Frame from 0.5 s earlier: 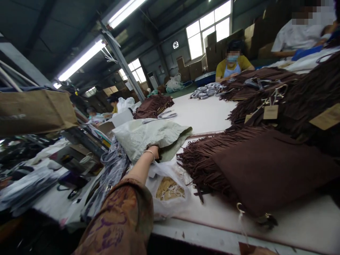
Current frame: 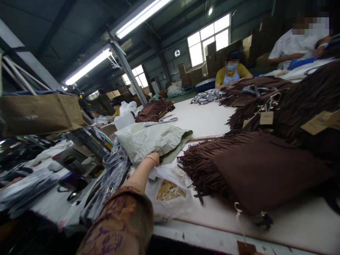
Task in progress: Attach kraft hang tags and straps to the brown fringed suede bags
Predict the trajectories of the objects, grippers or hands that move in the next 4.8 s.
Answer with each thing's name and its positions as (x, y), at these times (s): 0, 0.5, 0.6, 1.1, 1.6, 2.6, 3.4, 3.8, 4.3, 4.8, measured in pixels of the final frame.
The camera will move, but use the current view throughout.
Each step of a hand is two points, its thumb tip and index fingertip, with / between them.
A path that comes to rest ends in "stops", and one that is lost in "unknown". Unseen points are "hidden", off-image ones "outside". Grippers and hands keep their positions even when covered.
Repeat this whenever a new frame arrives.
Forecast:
brown strap with gold clasp: hidden (187, 156) (223, 186) (277, 252) outside (240, 211) (242, 212) (247, 220) (232, 248) outside
left hand: (164, 161)/(161, 158) (185, 164)/(186, 165) (214, 200)/(217, 199) outside (263, 244)/outside (239, 209)/(246, 218) (239, 211)/(243, 219) (242, 216)/(244, 218) (227, 192)/(236, 203) (266, 237)/(252, 214)

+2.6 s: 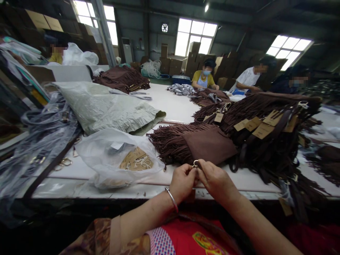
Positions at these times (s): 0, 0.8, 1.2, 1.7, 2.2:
brown strap with gold clasp: (195, 170) (197, 171) (199, 174) (187, 191) (197, 197)
left hand: (196, 169)/(198, 174) (195, 171)/(195, 175) (196, 173)/(195, 175) (193, 156)/(194, 165) (209, 180)/(203, 170)
right hand: (198, 171)/(196, 164) (201, 169)/(194, 163) (204, 175)/(195, 166) (208, 201)/(200, 193) (222, 197)/(212, 190)

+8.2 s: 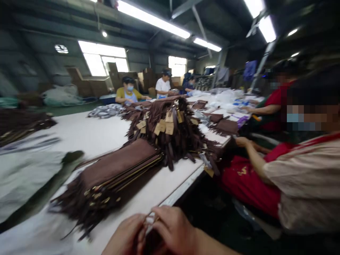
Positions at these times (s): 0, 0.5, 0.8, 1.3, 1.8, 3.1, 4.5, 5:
brown fringed suede bag: (114, 167) (114, 167) (114, 167) (114, 167) (110, 169) (124, 176) (128, 178) (128, 178)
brown strap with gold clasp: (148, 227) (144, 233) (142, 236) (145, 239) (149, 234) (130, 227) (142, 246) (142, 246)
right hand: (154, 224)/(152, 222) (148, 232)/(141, 229) (144, 234)/(138, 231) (140, 243)/(137, 231) (144, 238)/(142, 225) (134, 228)/(130, 215) unknown

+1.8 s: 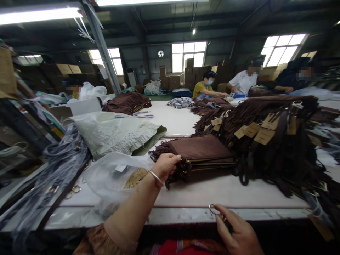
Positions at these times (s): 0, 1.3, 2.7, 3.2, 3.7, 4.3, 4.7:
brown fringed suede bag: (195, 148) (204, 159) stops
kraft hang tag with string: hidden hidden hidden hidden (136, 188) (219, 206) (230, 214)
brown strap with gold clasp: (224, 220) (207, 201) (205, 221) (205, 221) (205, 221) (205, 221) hidden
left hand: (184, 156)/(176, 162) (201, 183)/(198, 188) (148, 173)/(146, 175) (139, 176)/(140, 175) (141, 163)/(140, 161) (225, 185)/(222, 182) (246, 225)/(240, 203)
right hand: (218, 218)/(215, 207) (209, 203)/(208, 192) unknown

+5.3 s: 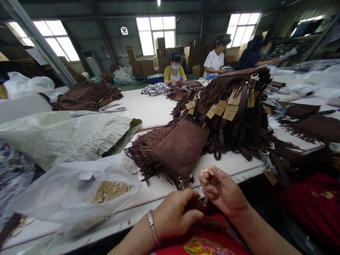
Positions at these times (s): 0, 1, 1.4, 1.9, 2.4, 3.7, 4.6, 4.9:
brown strap with gold clasp: hidden (182, 200) (190, 195) (184, 198) (184, 194) (181, 192) (180, 197) (180, 198)
left hand: (199, 211)/(201, 202) (172, 185)/(175, 195) (185, 187)/(186, 184) (181, 189)/(182, 188) (179, 191)/(180, 187) (180, 191)/(178, 181) (175, 183)/(178, 182) (175, 181)/(178, 186)
right hand: (212, 168)/(208, 177) (186, 190)/(183, 192) (189, 188)/(189, 193) (186, 186)/(186, 192) (184, 183)/(184, 188) (181, 185)/(181, 187) (180, 183)/(180, 185) (180, 183)/(180, 184)

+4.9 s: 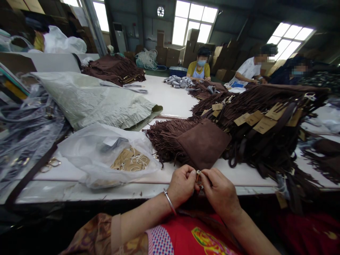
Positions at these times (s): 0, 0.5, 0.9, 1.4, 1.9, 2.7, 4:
kraft hang tag with string: hidden (207, 207) (205, 203) (203, 200) (215, 199) (205, 189) (194, 200)
brown strap with gold clasp: (200, 187) (199, 199) (199, 199) (199, 199) (199, 199) hidden hidden
left hand: (197, 171)/(198, 176) (187, 169)/(184, 175) (199, 184)/(195, 188) (199, 189)/(194, 197) (197, 185)/(192, 190) (198, 204)/(199, 201) (195, 197)/(192, 210)
right hand: (202, 174)/(200, 175) (202, 191)/(198, 187) (202, 192)/(196, 191) (197, 185)/(193, 189) (210, 188)/(204, 184) (207, 184)/(202, 178) (222, 182)/(220, 180)

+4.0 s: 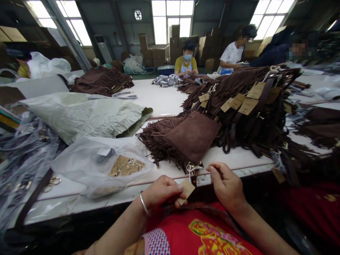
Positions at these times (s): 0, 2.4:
left hand: (185, 188)/(185, 201) (202, 110)/(202, 110)
right hand: (211, 169)/(209, 168) (215, 166)/(213, 160)

